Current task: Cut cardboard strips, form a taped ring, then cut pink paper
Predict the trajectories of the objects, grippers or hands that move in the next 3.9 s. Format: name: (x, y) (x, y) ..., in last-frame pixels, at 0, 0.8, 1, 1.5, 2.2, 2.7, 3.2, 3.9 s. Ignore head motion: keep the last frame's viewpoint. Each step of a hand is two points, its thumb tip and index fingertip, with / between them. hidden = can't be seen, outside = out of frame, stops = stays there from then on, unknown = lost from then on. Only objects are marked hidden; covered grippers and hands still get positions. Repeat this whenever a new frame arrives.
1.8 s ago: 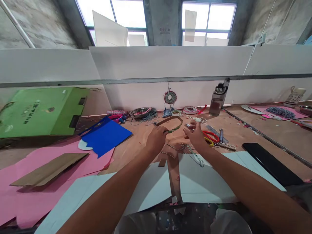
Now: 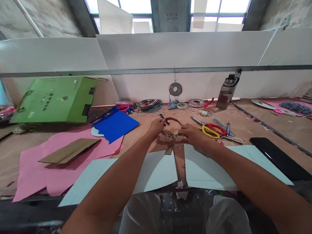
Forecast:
brown cardboard strip with green printed side: (173, 120) (174, 120) (176, 118) (179, 118) (181, 118) (181, 115) (181, 117) (184, 114)
left hand: (167, 120)/(169, 125) (166, 117)/(168, 125) (167, 118)/(169, 123) (182, 131)/(184, 131) (176, 129)/(179, 131) (176, 130)/(179, 131) (178, 131)/(183, 131) (183, 142)/(182, 136)
right hand: (181, 140)/(176, 138) (185, 138)/(180, 139) (186, 138)/(178, 135) (184, 132)/(179, 130) (187, 129)/(184, 130) (188, 129)/(185, 129) (186, 130)/(182, 128) (193, 117)/(194, 121)

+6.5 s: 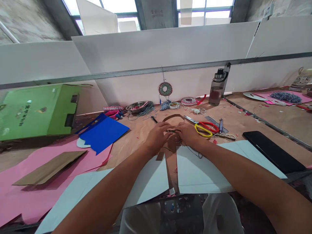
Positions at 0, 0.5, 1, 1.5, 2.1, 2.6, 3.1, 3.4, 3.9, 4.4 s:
brown cardboard strip with green printed side: (173, 116) (167, 118) (164, 122) (164, 122) (168, 116) (171, 113) (175, 109) (174, 108) (171, 80) (166, 82)
left hand: (170, 131)/(172, 128) (158, 126)/(160, 129) (158, 123)/(160, 128) (157, 121)/(159, 128) (156, 120)/(158, 125) (157, 115)/(158, 118) (158, 96)/(157, 98) (161, 93)/(155, 92) unknown
right hand: (175, 132)/(172, 132) (175, 135)/(174, 138) unknown

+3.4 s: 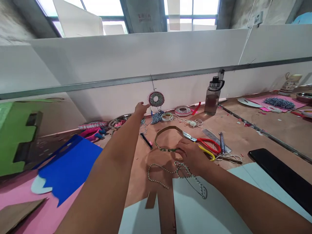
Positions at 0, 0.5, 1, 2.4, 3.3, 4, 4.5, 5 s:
brown cardboard strip with green printed side: (169, 128) (163, 92) (158, 92) (156, 91) (155, 107) (156, 134) (154, 131) (153, 157)
right hand: (178, 150)/(177, 156) (166, 110)/(163, 111) (159, 108)/(156, 108) (160, 105)/(158, 107) (164, 133)/(161, 134) (168, 154)/(165, 157) (167, 156)/(164, 160) (165, 158)/(162, 159)

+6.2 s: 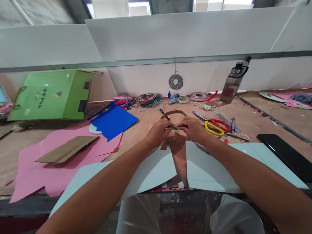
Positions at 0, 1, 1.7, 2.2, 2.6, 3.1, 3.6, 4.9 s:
brown cardboard strip with green printed side: (174, 112) (169, 113) (168, 111) (173, 112) (175, 110) (175, 109) (174, 101) (176, 112)
left hand: (172, 129)/(176, 128) (167, 124)/(170, 125) (166, 126)/(169, 125) (170, 124)/(172, 126) (170, 124)/(172, 125) (171, 127)/(175, 126) (171, 125)/(172, 126) (171, 129)/(176, 128)
right hand: (179, 127)/(176, 129) (195, 113)/(192, 113) (211, 101)/(208, 100) (187, 120)/(183, 114) (185, 119)/(185, 110) (180, 126)/(179, 128) stops

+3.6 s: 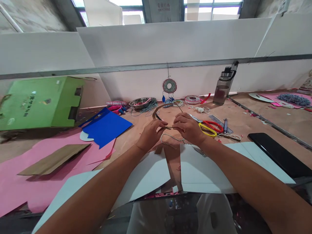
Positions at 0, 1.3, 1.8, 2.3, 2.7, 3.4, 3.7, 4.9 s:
brown cardboard strip with green printed side: (167, 105) (169, 115) (159, 118) (161, 116) (155, 112) (157, 114) (172, 118) (172, 127)
scissors with yellow and red handles: (206, 126) (206, 126) (202, 125) (199, 121) (189, 111) (176, 120) (205, 104) (180, 115)
left hand: (165, 129)/(165, 130) (165, 132)/(170, 131) (160, 133)/(164, 133) (161, 134)/(164, 133) (161, 127)/(162, 127) (152, 118)/(152, 119) (150, 117)/(151, 119) (166, 127)/(167, 128)
right hand: (174, 127)/(172, 131) (175, 129)/(171, 131) (204, 125)/(204, 124) (199, 122)/(200, 116) (192, 116)/(186, 106) (177, 125)/(178, 116) (194, 107)/(202, 102) (180, 124)/(177, 112)

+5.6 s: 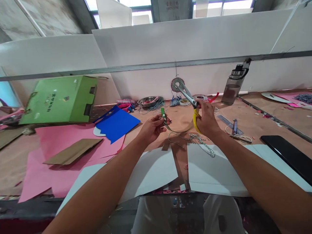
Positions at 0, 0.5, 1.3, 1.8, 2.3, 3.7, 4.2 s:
brown cardboard strip with green printed side: (178, 132) (176, 116) (174, 112) (175, 111) (186, 113) (177, 120) (177, 109)
scissors with yellow and red handles: (195, 105) (185, 122) (183, 125) (205, 114) (212, 122) (216, 123) (216, 123)
left hand: (166, 120)/(166, 117) (168, 119)/(168, 119) (169, 120)/(169, 121) (172, 123)/(170, 128) (165, 125)/(166, 128) (178, 134)/(179, 133) (177, 131)/(178, 132)
right hand: (198, 118)/(194, 102) (183, 130)/(181, 118) (183, 128)/(181, 125) (207, 118)/(207, 115) (211, 116)/(211, 110) (179, 130)/(180, 131) (179, 131)/(178, 131)

